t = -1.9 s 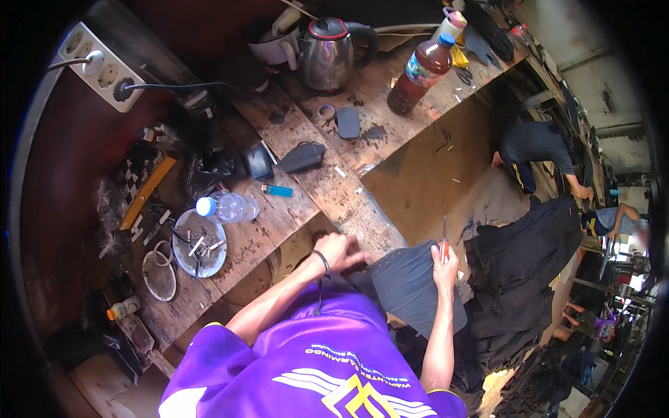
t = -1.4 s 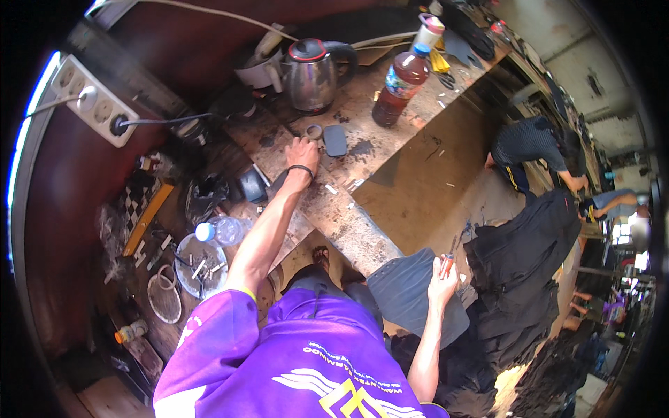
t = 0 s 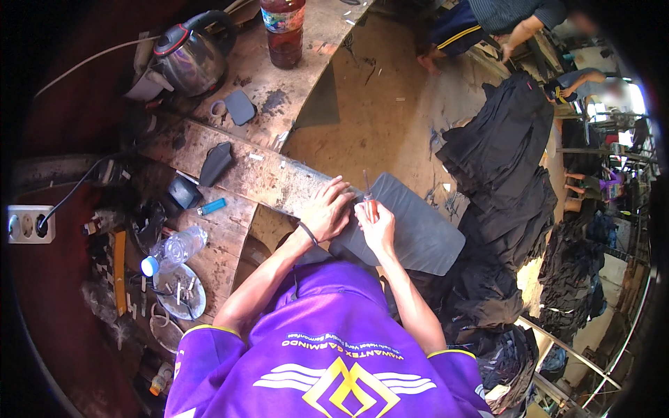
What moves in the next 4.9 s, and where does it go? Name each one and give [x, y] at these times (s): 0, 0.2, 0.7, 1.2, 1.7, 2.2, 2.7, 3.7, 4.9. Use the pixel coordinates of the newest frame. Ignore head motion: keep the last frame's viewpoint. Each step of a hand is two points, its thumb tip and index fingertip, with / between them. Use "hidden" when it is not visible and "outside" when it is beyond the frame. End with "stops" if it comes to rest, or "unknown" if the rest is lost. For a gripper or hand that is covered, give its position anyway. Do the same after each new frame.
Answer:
orange-handled screwdriver: [369, 205] [369, 204] [368, 198] [383, 209] [374, 210] [362, 201] stops
right hand: [357, 207]/[361, 209] [357, 207]/[363, 210] [354, 204]/[363, 209] [384, 219]/[393, 207] [382, 221]/[381, 207] [368, 207]/[371, 196] [355, 200]/[367, 190] stops

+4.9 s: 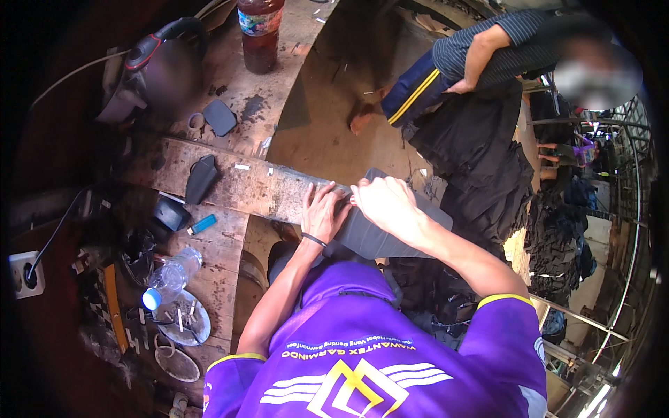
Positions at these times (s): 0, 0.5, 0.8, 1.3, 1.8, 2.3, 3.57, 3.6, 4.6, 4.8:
orange-handled screwdriver: [354, 195] [357, 201] [359, 208] [359, 210] [362, 208] [362, 213] [359, 210] [359, 211] [374, 210] [376, 211]
left hand: [348, 209]/[342, 193] [350, 209]/[339, 195] [350, 209]/[338, 202] [350, 210]/[338, 203] [349, 210]/[339, 203] [349, 211]/[339, 202] [340, 226]/[334, 213] [340, 226]/[333, 213] [240, 161]/[232, 153] [215, 140]/[205, 140]
right hand: [353, 199]/[363, 190] [355, 212]/[363, 197] [363, 213]/[369, 206] [360, 215]/[366, 212] [362, 214]/[360, 211] [361, 217]/[355, 209] [366, 220]/[360, 208] [366, 220]/[360, 208] [372, 224]/[374, 203] [373, 224]/[375, 204]

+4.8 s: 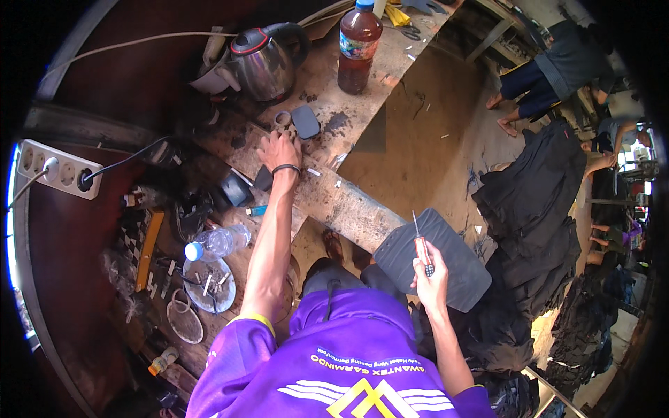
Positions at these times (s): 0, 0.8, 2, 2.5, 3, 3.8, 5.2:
orange-handled screwdriver: [422, 249] [417, 270] [393, 252] [404, 260] [402, 261] [394, 248] [395, 249]
left hand: [296, 141]/[287, 138] [345, 218]/[343, 215] [375, 256]/[374, 244] stops
right hand: [416, 259]/[424, 242] [403, 265]/[403, 263] [380, 248]/[385, 251] [405, 272]/[411, 262] [405, 270]/[408, 258] [394, 261]/[400, 249] [392, 261]/[400, 251]

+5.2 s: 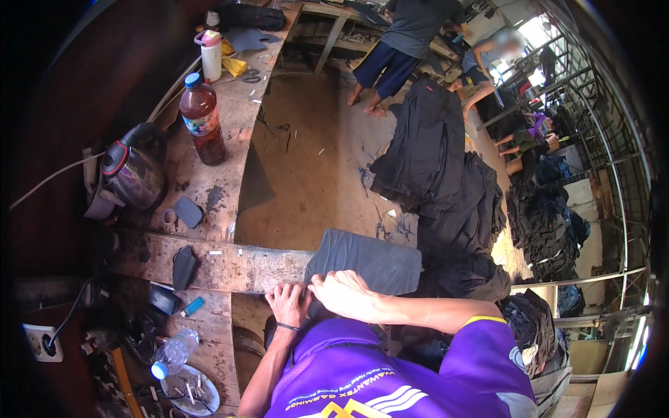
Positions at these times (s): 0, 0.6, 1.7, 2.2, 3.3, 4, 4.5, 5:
orange-handled screwdriver: [315, 283] [320, 289] [330, 289] [331, 289] [330, 291] [343, 285] [336, 291] [331, 287]
left hand: [308, 294]/[302, 287] [315, 303]/[300, 310] [321, 292]/[319, 307] [320, 290]/[319, 307] [323, 294]/[321, 310] [323, 292]/[318, 309] stops
right hand: [318, 294]/[320, 282] [338, 296]/[325, 282] [343, 293]/[329, 281] [344, 296]/[330, 284] [341, 297]/[324, 285] [353, 291]/[342, 277] [348, 297]/[331, 283] [346, 295]/[326, 285]

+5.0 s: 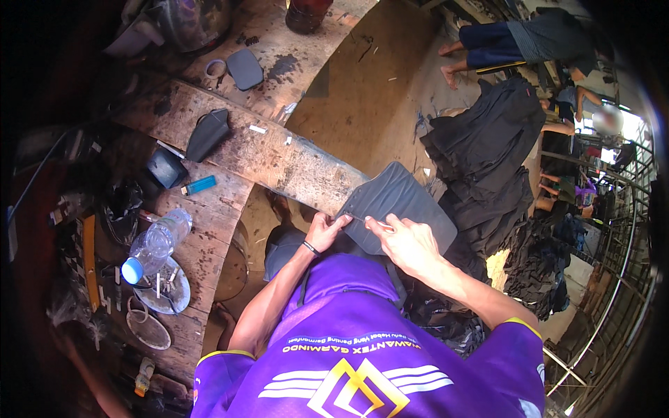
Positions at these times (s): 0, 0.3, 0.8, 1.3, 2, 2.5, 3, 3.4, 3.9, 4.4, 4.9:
orange-handled screwdriver: [373, 224] [367, 220] [370, 225] [368, 225] [367, 231] [366, 232] [371, 232] [368, 234] [368, 228] [373, 228] [439, 232]
left hand: [349, 216]/[338, 233] [348, 217]/[336, 233] [349, 217]/[342, 232] [346, 219]/[343, 228] [348, 221]/[340, 233] [352, 217]/[340, 233] [354, 217]/[342, 232] [353, 215]/[346, 229] [353, 215]/[339, 232] [350, 212]/[341, 226] [335, 217]/[325, 207]
right hand: [385, 239]/[370, 219] [374, 233]/[362, 214] [381, 241]/[370, 222] [371, 232]/[368, 222] [369, 231]/[368, 228] [368, 226]/[369, 230] [371, 225]/[372, 226] [367, 226]/[369, 228] [370, 228]/[372, 221] [373, 226]/[376, 225] [431, 231]/[437, 225]

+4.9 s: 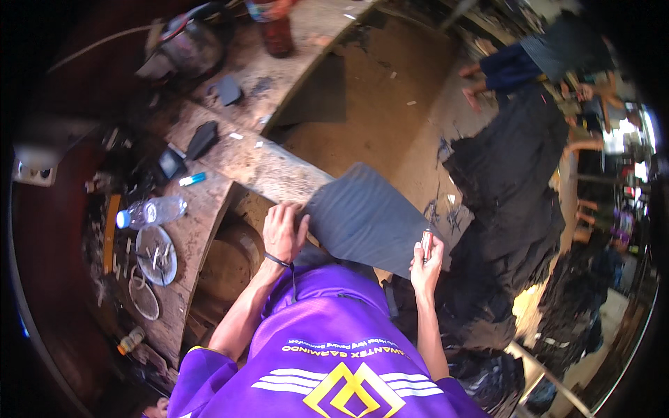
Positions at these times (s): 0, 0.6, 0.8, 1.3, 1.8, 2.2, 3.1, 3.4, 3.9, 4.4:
orange-handled screwdriver: [426, 245] [434, 277] [431, 272] [433, 265] [460, 245] [413, 213] [162, 136] [152, 153] stops
clear plastic bag with dark contents: hidden hidden hidden hidden hidden hidden [86, 262] [86, 262] [96, 250] [96, 253]
right hand: [417, 243]/[426, 237] [425, 273]/[429, 281] [421, 266]/[425, 275] [421, 260]/[430, 271] [449, 238]/[454, 245] [402, 214]/[405, 209] [178, 135]/[172, 121] [172, 135]/[168, 116] [209, 150]/[208, 129] [199, 171]/[199, 152]

